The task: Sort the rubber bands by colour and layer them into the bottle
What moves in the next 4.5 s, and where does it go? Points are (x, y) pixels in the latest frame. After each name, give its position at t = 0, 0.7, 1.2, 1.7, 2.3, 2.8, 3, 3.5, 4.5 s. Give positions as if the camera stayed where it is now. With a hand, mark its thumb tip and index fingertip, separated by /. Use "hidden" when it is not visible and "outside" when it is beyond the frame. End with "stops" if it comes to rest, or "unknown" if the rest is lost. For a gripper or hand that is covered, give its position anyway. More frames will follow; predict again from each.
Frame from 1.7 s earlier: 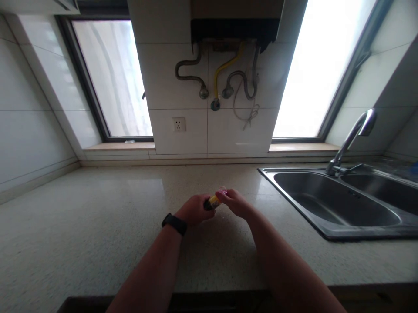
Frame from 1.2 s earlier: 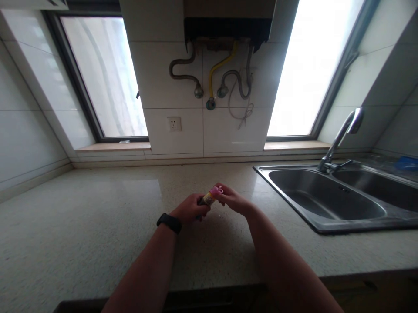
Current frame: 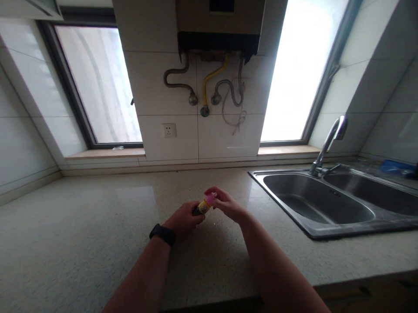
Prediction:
clear bottle of coloured rubber bands: (199, 210) (199, 207) (200, 207) (200, 208) (202, 212) (201, 210) (200, 207) (199, 202) (203, 193)
pink bottle cap: (212, 199) (211, 197) (210, 196) (213, 197) (215, 193) (220, 193) (225, 195) (232, 197) hidden
bunch of yellow rubber bands: (204, 205) (204, 204) (204, 203) (206, 203) (210, 204) (206, 200) (205, 198) (201, 191) (194, 191)
left hand: (205, 216)/(205, 213) (205, 216)/(205, 212) (205, 216)/(205, 212) (205, 216)/(205, 212) (208, 216)/(208, 214) (207, 214)/(206, 212) (206, 212)/(205, 210) (204, 202)/(204, 200) (187, 189)/(191, 189)
right hand: (208, 201)/(205, 195) (210, 206)/(207, 195) (205, 198)/(205, 192) (209, 203)/(207, 196) (208, 192)/(210, 194) (217, 192)/(214, 188) (223, 198)/(221, 190) (207, 197)/(205, 196) (214, 202)/(208, 190)

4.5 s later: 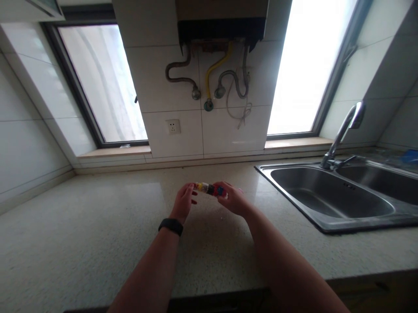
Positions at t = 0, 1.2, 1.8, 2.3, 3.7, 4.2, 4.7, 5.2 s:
clear bottle of coloured rubber bands: (210, 189) (212, 191) (212, 191) (215, 187) (217, 188) (214, 187) (219, 182) (213, 182)
bunch of yellow rubber bands: (201, 187) (202, 195) (201, 195) (201, 195) (200, 204) (202, 208) (200, 205) (199, 203)
left hand: (193, 185)/(197, 186) (202, 193)/(200, 196) (201, 194)/(200, 195) (199, 193)/(199, 194) (202, 194)/(205, 195) (211, 199)/(211, 198) (203, 192)/(204, 196) (202, 190)/(200, 197)
right hand: (220, 198)/(214, 187) (219, 195)/(215, 184) (218, 196)/(214, 185) (219, 192)/(219, 178) (217, 185)/(222, 174) (219, 182)/(220, 176) (224, 178)/(228, 173) (220, 182)/(225, 176)

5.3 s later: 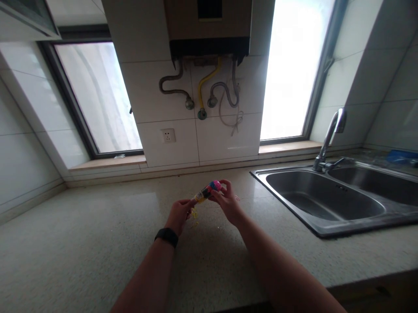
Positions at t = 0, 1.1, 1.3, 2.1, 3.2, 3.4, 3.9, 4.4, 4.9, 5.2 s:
left hand: (197, 199)/(195, 207) (197, 201)/(193, 207) (197, 202)/(193, 207) (196, 201)/(192, 206) (201, 203)/(201, 205) (200, 199)/(198, 206) (196, 201)/(193, 206) (197, 200)/(195, 205) (196, 199)/(195, 203) (191, 192)/(194, 194)

